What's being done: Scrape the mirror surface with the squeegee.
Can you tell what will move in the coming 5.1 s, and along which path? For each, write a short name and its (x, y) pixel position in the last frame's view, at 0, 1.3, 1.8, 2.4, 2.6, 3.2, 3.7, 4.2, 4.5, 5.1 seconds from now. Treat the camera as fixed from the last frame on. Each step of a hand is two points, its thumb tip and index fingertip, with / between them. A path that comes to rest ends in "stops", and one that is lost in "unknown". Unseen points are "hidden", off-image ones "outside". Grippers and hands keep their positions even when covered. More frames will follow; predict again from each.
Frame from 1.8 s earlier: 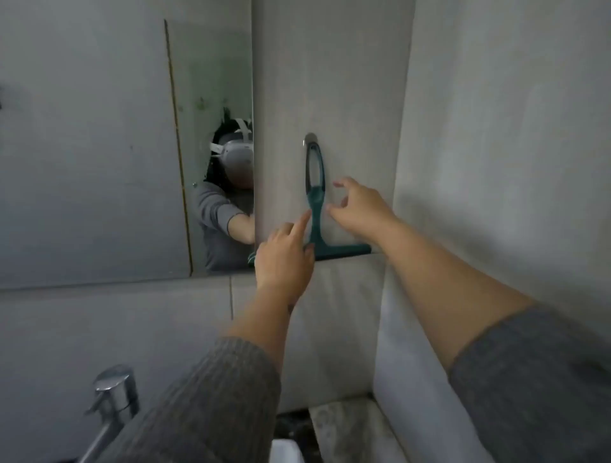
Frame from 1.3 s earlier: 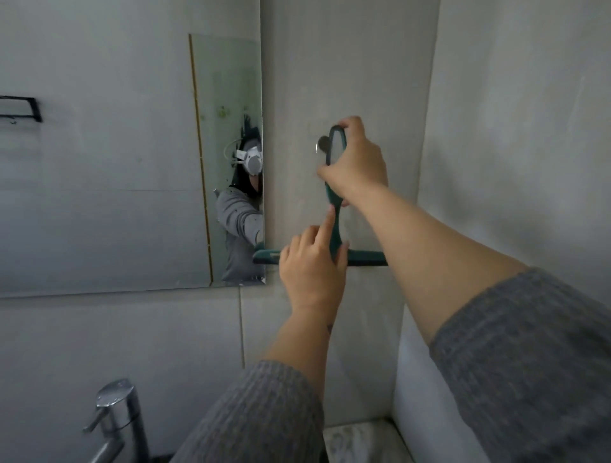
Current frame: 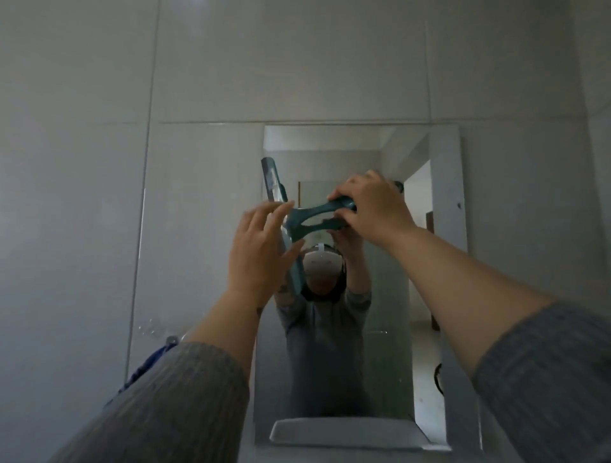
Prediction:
teal squeegee: (310, 212) (390, 141) (441, 185) (372, 215) (348, 217) (333, 226) (399, 234) (436, 266) (423, 289) (335, 312)
left hand: (302, 241)/(287, 206) (311, 254)/(281, 219) (310, 257)/(280, 222) (304, 278)/(271, 241) (304, 278)/(273, 241) (297, 279)/(266, 240) (309, 300)/(284, 258) (308, 304)/(281, 258) (308, 305)/(282, 259) (279, 308)/(265, 272)
right hand: (334, 205)/(329, 194) (416, 148)/(411, 136) (439, 193)/(437, 190) (362, 221)/(364, 221) (340, 225)/(343, 224) (350, 233)/(348, 223) (422, 247)/(411, 228) (440, 287)/(437, 278) (417, 300)/(417, 294) (338, 332)/(339, 318)

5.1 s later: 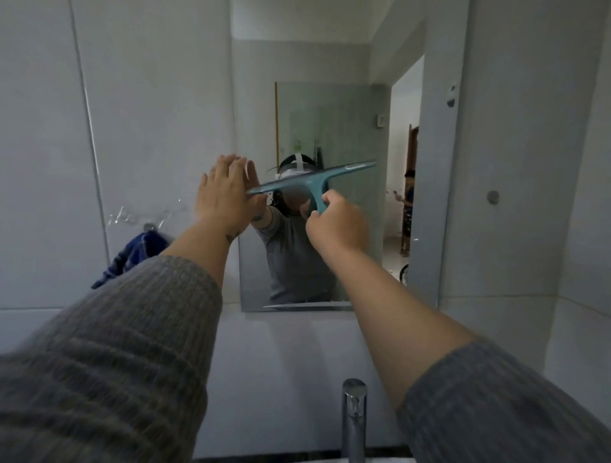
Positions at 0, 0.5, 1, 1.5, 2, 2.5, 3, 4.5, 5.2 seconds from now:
teal squeegee: (318, 191) (347, 196) (410, 207) (407, 243) (328, 268) (324, 275) (350, 273) (387, 330) (448, 324)
left hand: (260, 193)/(242, 156) (286, 215)/(270, 170) (283, 220)/(269, 172) (280, 221)/(269, 172) (280, 219)/(271, 185) (295, 243)/(280, 202) (301, 257)/(286, 210) (316, 277)/(316, 237) (415, 335)/(441, 306)
right hand: (321, 210)/(322, 199) (365, 207)/(357, 188) (421, 225)/(417, 207) (394, 257)/(397, 249) (322, 285)/(327, 273) (344, 292)/(332, 267) (376, 288)/(361, 269) (391, 354)/(390, 341) (466, 340)/(459, 322)

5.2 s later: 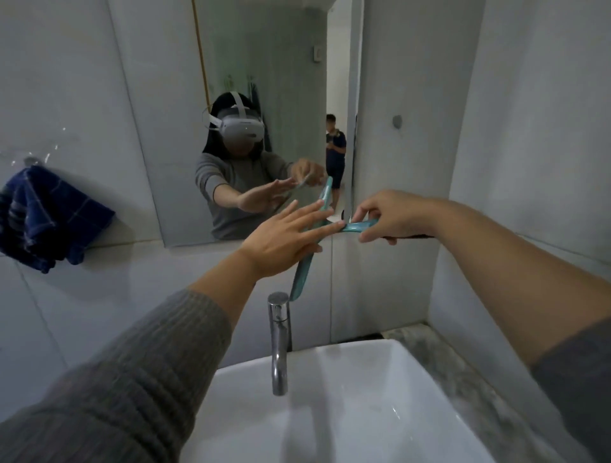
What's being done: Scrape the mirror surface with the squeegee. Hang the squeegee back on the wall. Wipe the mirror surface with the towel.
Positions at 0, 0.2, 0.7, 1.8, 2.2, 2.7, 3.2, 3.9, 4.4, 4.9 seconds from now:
teal squeegee: (342, 227) (353, 224) (411, 184) (406, 188) (395, 173) stops
blue checked towel: (48, 216) (48, 216) (48, 216) (48, 216) (48, 216) (46, 212) (42, 207) (108, 64) outside outside
left hand: (320, 242)/(341, 216) (330, 239)/(356, 207) (387, 219)/(403, 180) (381, 209)/(385, 183) (254, 188)/(253, 169) (22, 200)/(2, 172) (49, 235)/(27, 200) (87, 65)/(68, 18) (159, 52)/outside (163, 59)/(119, 1)
right hand: (358, 240)/(355, 227) (378, 219)/(376, 204) (421, 130)/(449, 106) (383, 147)/(400, 117) (277, 149)/(277, 149) (37, 179)/(34, 156) (8, 189)/(23, 156) (109, 4)/outside outside outside

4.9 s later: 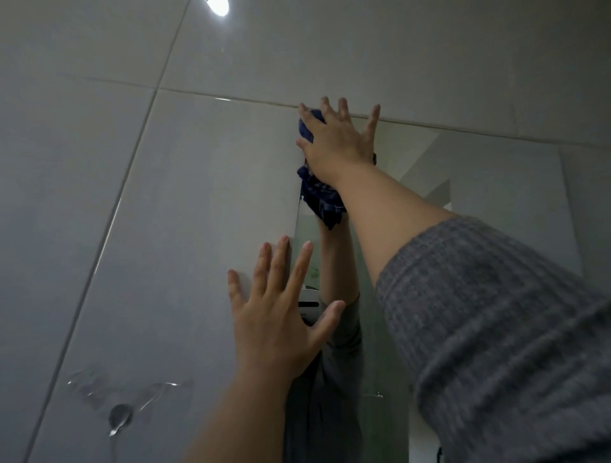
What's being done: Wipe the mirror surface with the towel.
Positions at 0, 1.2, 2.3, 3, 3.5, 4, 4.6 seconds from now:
blue checked towel: (323, 177) (553, 253) (365, 304) (559, 375) (539, 451) (378, 417) outside
left hand: (339, 303)/(308, 244) (354, 307)/(312, 240) (329, 375)/(282, 308) (343, 407)/(282, 309) (341, 395)/(282, 310) outside/(251, 395) outside/(263, 427)
right hand: (300, 132)/(303, 99) (552, 205)/(573, 187) (303, 281)/(293, 245) (546, 313)/(556, 283) (528, 378)/(541, 348) (318, 359)/(332, 313) (370, 453)/(374, 398)

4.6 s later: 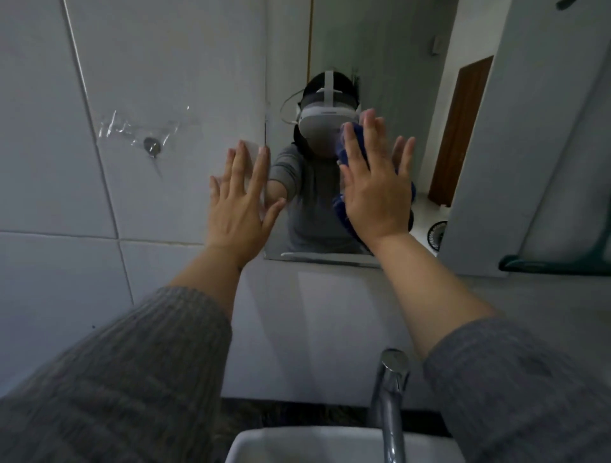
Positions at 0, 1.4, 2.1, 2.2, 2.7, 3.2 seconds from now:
blue checked towel: (368, 186) (338, 241) (237, 253) (208, 247) (165, 191) (158, 203)
left hand: (283, 199)/(259, 147) (260, 210)/(256, 171) (208, 230)/(207, 197) (195, 214)/(187, 175) (123, 155)/(138, 149) (129, 184)/(138, 155)
right hand: (344, 162)/(352, 124) (314, 226)/(326, 195) (223, 220)/(217, 191) (205, 199)/(194, 177) (167, 150)/(170, 148) (166, 160)/(166, 148)

